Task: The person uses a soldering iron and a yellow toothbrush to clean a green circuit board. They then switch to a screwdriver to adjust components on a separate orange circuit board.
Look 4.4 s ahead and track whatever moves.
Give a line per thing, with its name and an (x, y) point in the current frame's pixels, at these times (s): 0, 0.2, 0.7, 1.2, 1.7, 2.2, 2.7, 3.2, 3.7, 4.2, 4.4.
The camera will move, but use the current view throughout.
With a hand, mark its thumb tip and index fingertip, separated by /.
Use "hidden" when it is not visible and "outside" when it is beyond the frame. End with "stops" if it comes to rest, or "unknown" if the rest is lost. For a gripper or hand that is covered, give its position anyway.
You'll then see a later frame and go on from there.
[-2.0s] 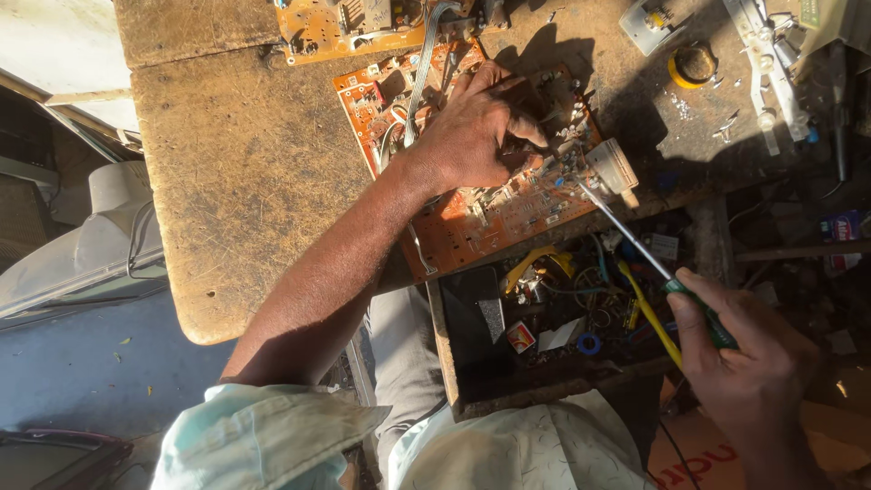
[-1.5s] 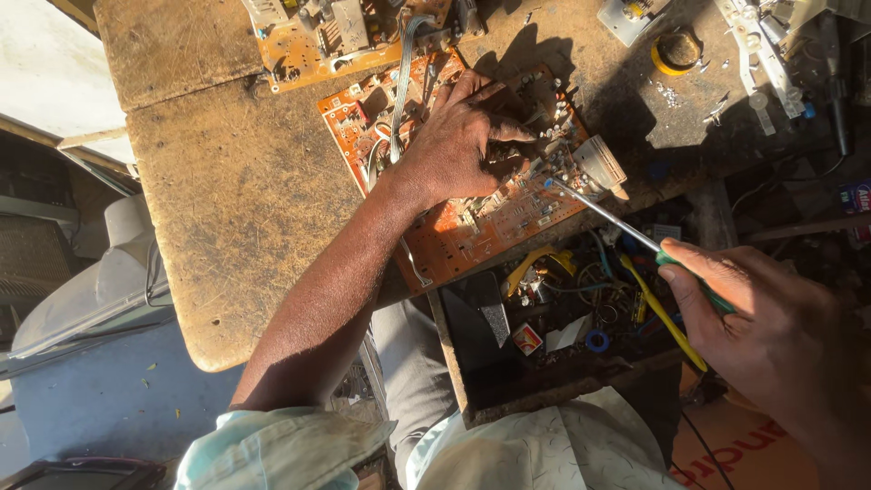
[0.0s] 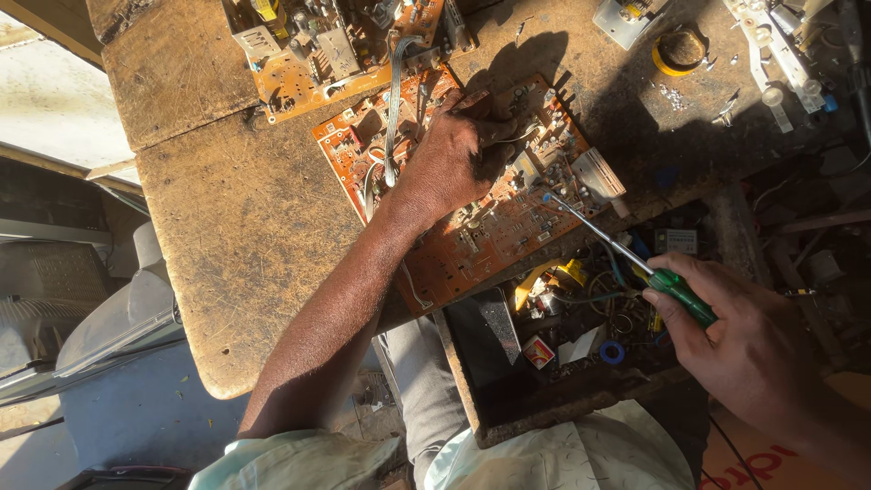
green-handled screwdriver: (631, 257) (627, 257) (626, 256) (627, 253) (621, 252) (603, 240) (598, 237) stops
left hand: (489, 173)/(488, 152) (492, 165)/(503, 147) (488, 168)/(489, 149) (486, 169)/(488, 149) (481, 179)/(475, 159) (485, 176)/(477, 162) (508, 159)/(508, 142) (514, 171)/(502, 144) (517, 170)/(505, 142) (516, 168)/(508, 139) (515, 169)/(512, 145)
right hand: (655, 308)/(658, 266) (651, 309)/(650, 264) (643, 303)/(645, 266) (647, 300)/(646, 266) (636, 292)/(637, 258) (615, 271)/(619, 235) (604, 272)/(610, 235) (605, 257)/(601, 236) (588, 257)/(594, 226) (601, 256)/(600, 240) (592, 256)/(596, 238)

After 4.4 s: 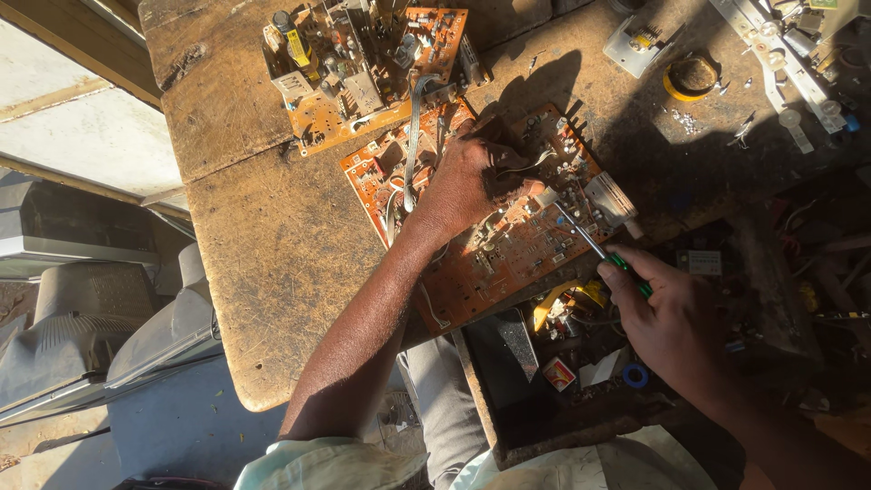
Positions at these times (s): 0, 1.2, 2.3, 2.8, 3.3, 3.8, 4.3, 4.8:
green-handled screwdriver: (606, 256) (601, 251) (721, 209) (615, 131) (624, 126) stops
small flat grey metal component with yellow mark: (544, 195) (534, 193) (491, 136) (506, 165) (532, 182) (556, 176) stops
left hand: (528, 188)/(524, 165) (523, 200)/(495, 189) (463, 124)/(508, 122) (477, 149)/(540, 131) (499, 168)/(549, 130) (540, 185)/(553, 160) (537, 185)/(556, 142) (557, 200)/(564, 127)
right hand: (604, 272)/(609, 254) (611, 272)/(607, 247) (732, 241)/(749, 209) (624, 178)/(640, 141) (557, 193)/(554, 167) (579, 192)/(582, 175) (576, 209)/(586, 181) (582, 203)/(588, 179)

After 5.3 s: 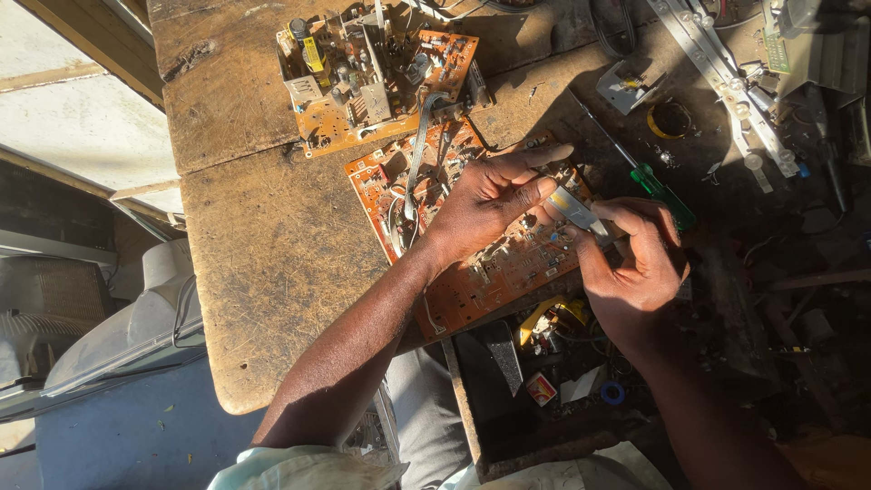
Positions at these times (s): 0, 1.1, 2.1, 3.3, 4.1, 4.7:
small flat grey metal component with yellow mark: (573, 210) (575, 215) (574, 228) (581, 220) (690, 175) (685, 187)
left hand: (549, 190)/(557, 193) (552, 227)/(568, 199) (551, 215)/(565, 196) (544, 214)/(558, 189) (497, 141)/(501, 124) (474, 206)/(458, 204)
right hand: (576, 233)/(597, 210) (540, 249)/(594, 194) (578, 239)/(597, 207) (587, 237)/(606, 202) (708, 197)/(741, 182) (744, 242)/(771, 225)

